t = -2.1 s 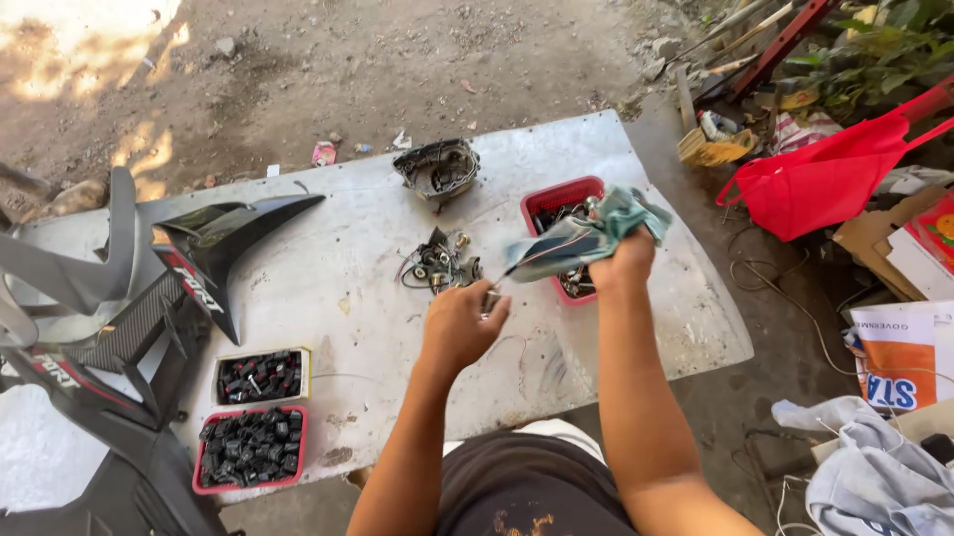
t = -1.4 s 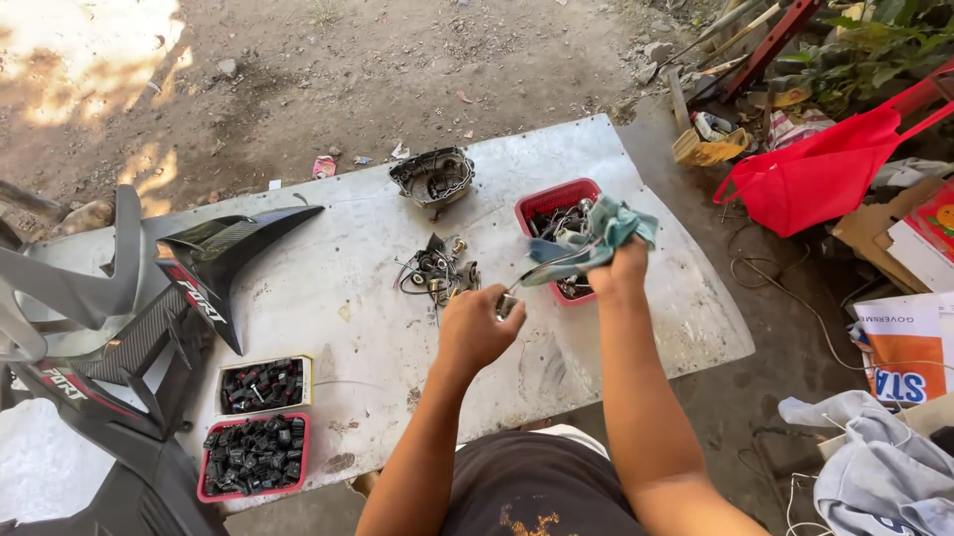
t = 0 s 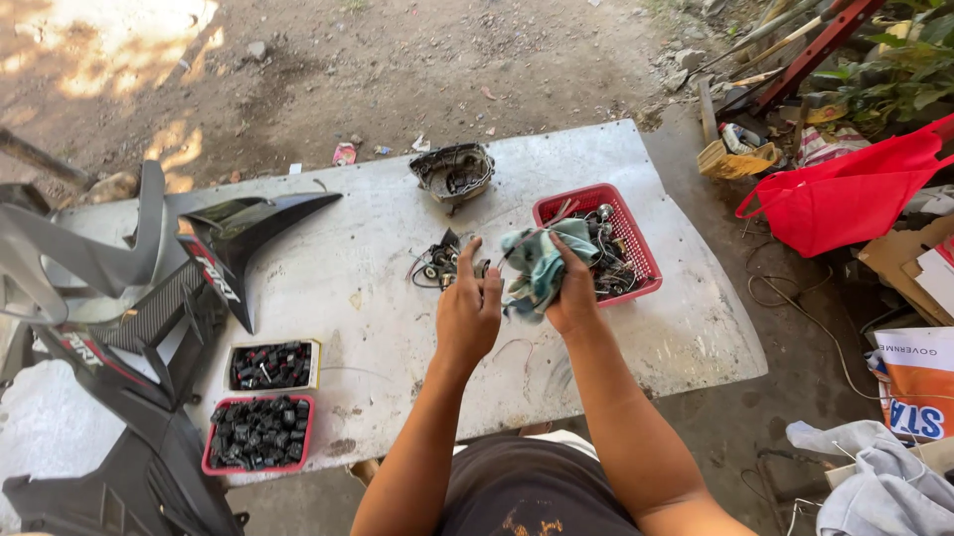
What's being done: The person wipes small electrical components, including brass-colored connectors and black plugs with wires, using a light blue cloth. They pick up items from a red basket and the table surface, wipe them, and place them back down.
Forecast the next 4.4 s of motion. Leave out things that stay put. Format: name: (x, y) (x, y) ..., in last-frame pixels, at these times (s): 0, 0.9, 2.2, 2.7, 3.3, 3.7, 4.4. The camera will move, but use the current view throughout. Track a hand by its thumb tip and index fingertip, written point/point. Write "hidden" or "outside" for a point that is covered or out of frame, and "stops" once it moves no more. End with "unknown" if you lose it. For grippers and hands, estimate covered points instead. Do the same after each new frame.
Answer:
light blue cloth: (543, 265) (553, 269) (599, 292) (570, 293) (495, 299) (489, 292) (517, 293)
white bulb socket with wires: (481, 286) (502, 281) (533, 271) (525, 286) (445, 285) (442, 287) (478, 288)
left hand: (492, 273)/(479, 240) (520, 277)/(508, 264) (533, 271)/(544, 267) (548, 289)/(533, 270) (443, 285)/(435, 263) (448, 290)/(442, 275) (483, 297)/(473, 277)
right hand: (557, 235)/(542, 234) (519, 261)/(540, 253) (596, 268)/(592, 271) (536, 298)/(550, 299) (452, 293)/(472, 291) (470, 278)/(476, 278) (479, 307)/(497, 294)

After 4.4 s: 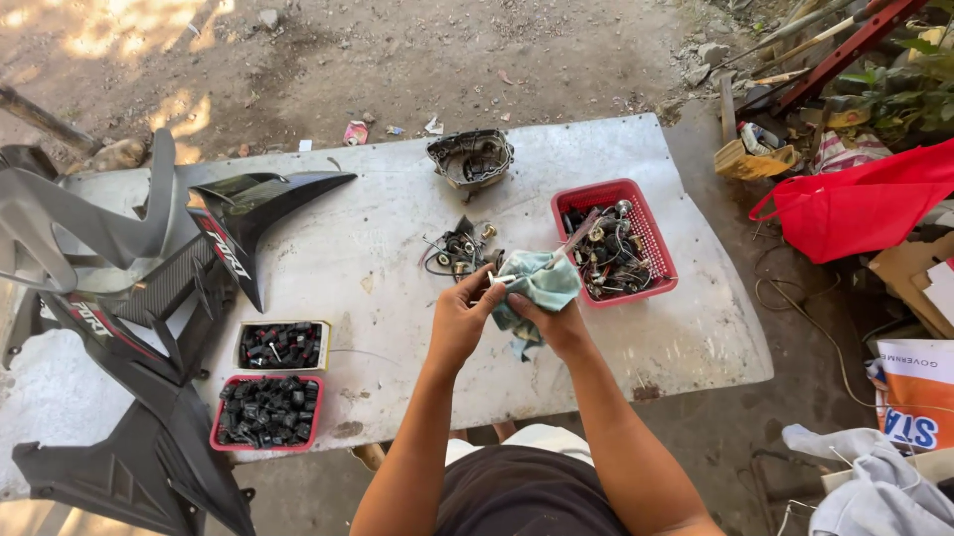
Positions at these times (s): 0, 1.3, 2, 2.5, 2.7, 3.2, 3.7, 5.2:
light blue cloth: (537, 286) (549, 271) (555, 273) (548, 272) (557, 263) (563, 263) (541, 275) (521, 273)
white bulb socket with wires: (498, 278) hidden (510, 259) (506, 270) (504, 275) (508, 272) (493, 271) (478, 263)
left hand: (504, 288)/(493, 267) (533, 295)/(529, 257) (509, 264)/(520, 261) (515, 267)/(513, 249) (517, 279)/(523, 261) (531, 277)/(518, 245) (514, 270)/(503, 261) (488, 271)/(475, 234)
right hand: (498, 298)/(515, 285) (532, 249)/(532, 261) (505, 270)/(515, 291) (508, 272)/(515, 288) (533, 259)/(533, 242) (520, 252)/(528, 274) (510, 270)/(515, 281) (497, 297)/(500, 271)

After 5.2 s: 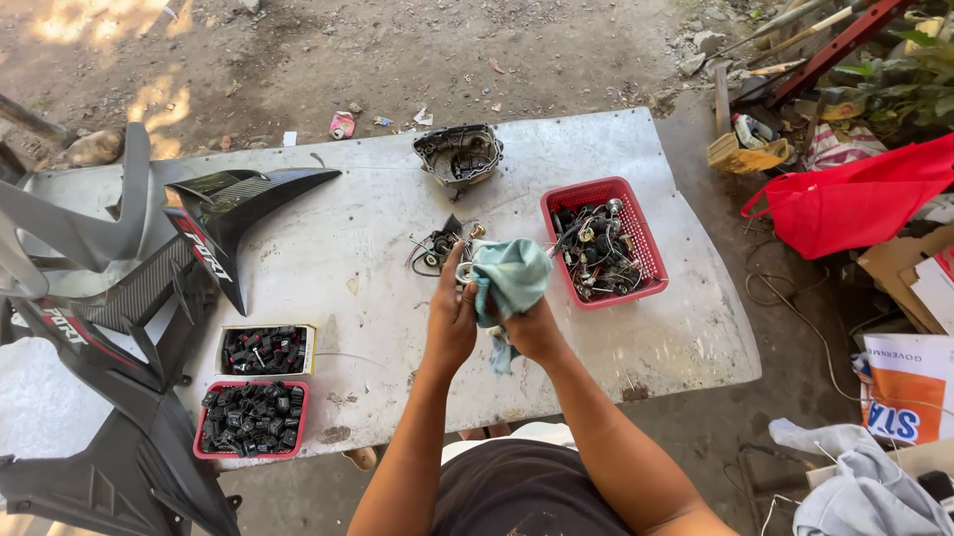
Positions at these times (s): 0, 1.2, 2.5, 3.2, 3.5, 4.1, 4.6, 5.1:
light blue cloth: (510, 280) (492, 275) (458, 286) (461, 286) (461, 287) (471, 275) (435, 289) (431, 289)
white bulb socket with wires: (465, 272) (429, 266) (441, 270) (443, 274) (443, 273) (427, 267) (417, 269) (406, 282)
left hand: (476, 281)/(462, 242) (449, 286)/(423, 243) (455, 294)/(442, 255) (456, 293)/(448, 255) (455, 291)/(450, 254) (443, 283)/(420, 247) (416, 277)/(437, 268) (390, 272)/(419, 310)
right hand: (485, 305)/(488, 277) (500, 247)/(498, 276) (442, 279)/(456, 266) (446, 276)/(462, 276) (447, 274)/(465, 275) (500, 239)/(488, 242) (418, 290)/(433, 283) (435, 286)/(435, 279)

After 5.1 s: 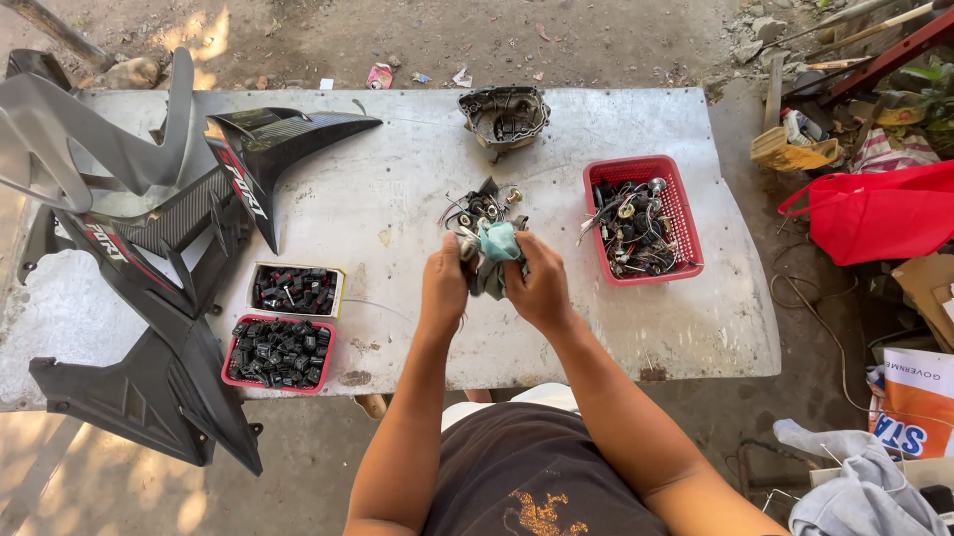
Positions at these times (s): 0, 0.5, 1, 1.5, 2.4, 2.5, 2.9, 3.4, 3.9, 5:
light blue cloth: (493, 252) (526, 330) (606, 354) (641, 348) (591, 297) (583, 302) (560, 313) (535, 304) (524, 308) (586, 292)
white bulb socket with wires: (467, 241) (475, 228) (580, 227) (643, 265) hidden hidden hidden hidden hidden hidden
black bulb socket with wires: hidden hidden (519, 260) (519, 260) (519, 260) (519, 260) (519, 260) (519, 260) (524, 266) (600, 249)
left hand: (452, 230)/(477, 271) (484, 234)/(475, 225) (587, 273)/(592, 261) (651, 296)/(629, 293) (577, 289)/(579, 270) (569, 295)/(573, 280) (545, 311)/(544, 298) (532, 303)/(529, 301) (513, 309)/(514, 303) (566, 244)/(577, 247)
right hand: (498, 248)/(498, 242) (502, 308)/(503, 264) (588, 308)/(590, 318) (634, 300)/(629, 308) (601, 272)/(591, 270) (584, 285)/(584, 277) (559, 301)/(563, 294) (553, 270)/(538, 286) (522, 287)/(525, 271) (577, 267)/(591, 239)

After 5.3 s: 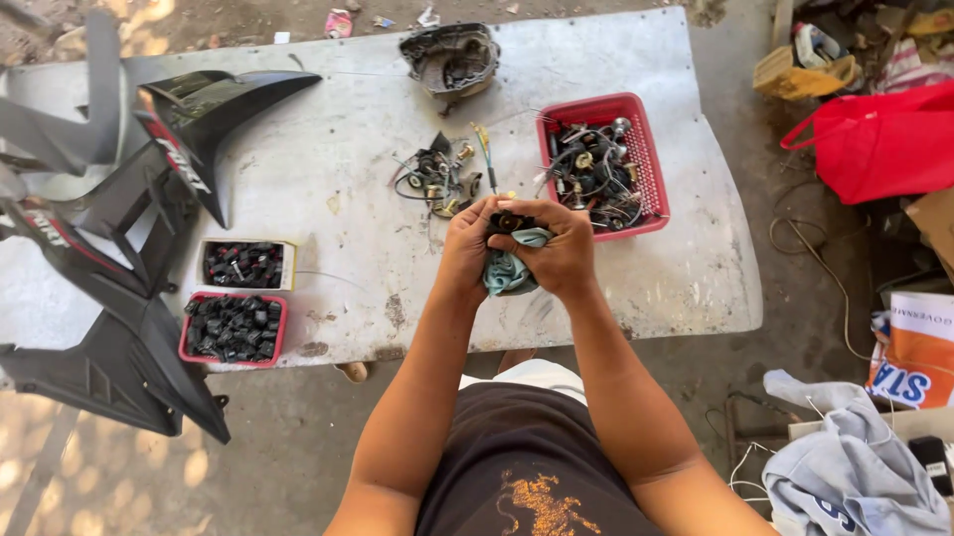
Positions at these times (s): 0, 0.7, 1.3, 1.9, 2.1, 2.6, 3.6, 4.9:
light blue cloth: (510, 265) (418, 249) (384, 239) (430, 246) (441, 251) (452, 251) (454, 251) (525, 151)
black bulb socket with wires: (507, 222) (394, 194) (352, 183) (415, 187) (429, 194) (444, 197) (446, 203) (441, 196)
left hand: (493, 197)/(509, 201) (405, 165)/(423, 164) (377, 159)/(393, 156) (418, 158)/(434, 155) (430, 159)/(444, 156) (442, 165)/(455, 160) (446, 169)/(459, 163) (452, 173)/(452, 167)
right hand: (489, 245)/(505, 210) (404, 205)/(396, 176) (385, 193)/(384, 171) (434, 200)/(427, 165) (449, 204)/(441, 169) (471, 205)/(461, 178) (475, 203)/(472, 183) (585, 169)/(564, 132)

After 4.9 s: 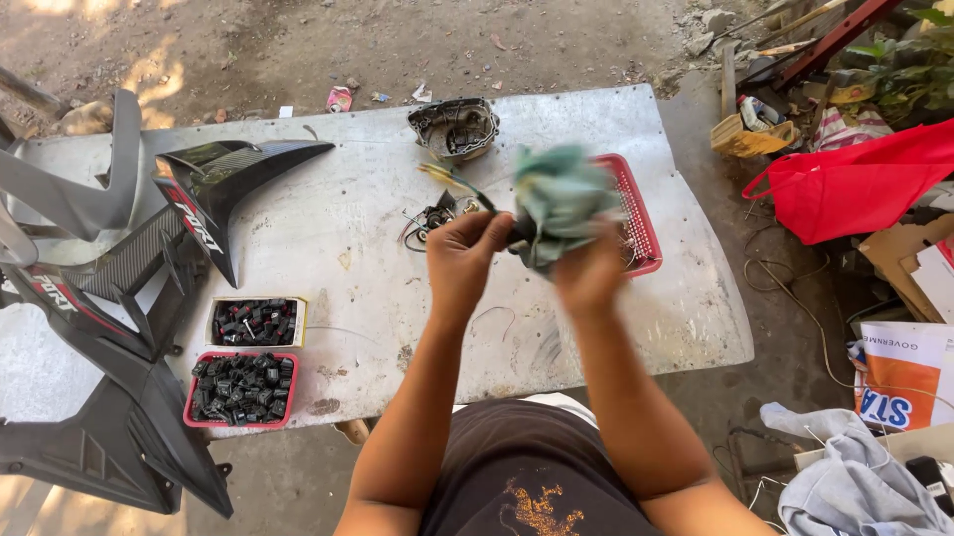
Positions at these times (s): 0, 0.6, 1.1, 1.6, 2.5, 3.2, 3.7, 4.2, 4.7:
light blue cloth: (560, 203) (556, 220) (561, 224) (560, 238) (561, 275) (504, 283) (476, 256) (457, 236) (459, 237)
black bulb socket with wires: (517, 231) (527, 220) (545, 229) (530, 239) (532, 248) (479, 238) (456, 240) (424, 227) (444, 240)
left hand: (513, 217)/(508, 214) (547, 231)/(543, 237) (554, 229)/(550, 274) (587, 252)/(570, 282) (553, 257)/(547, 279) (486, 249)/(489, 271) (480, 246)/(460, 274) (431, 228)/(429, 265) (465, 244)/(457, 283)
right hand: (615, 212)/(592, 186) (548, 226)/(545, 223) (576, 246)/(554, 213) (590, 261)/(574, 232) (558, 247)/(548, 246) (496, 251)/(487, 224) (483, 231)/(475, 249) (451, 248)/(476, 210) (474, 254)/(469, 243)

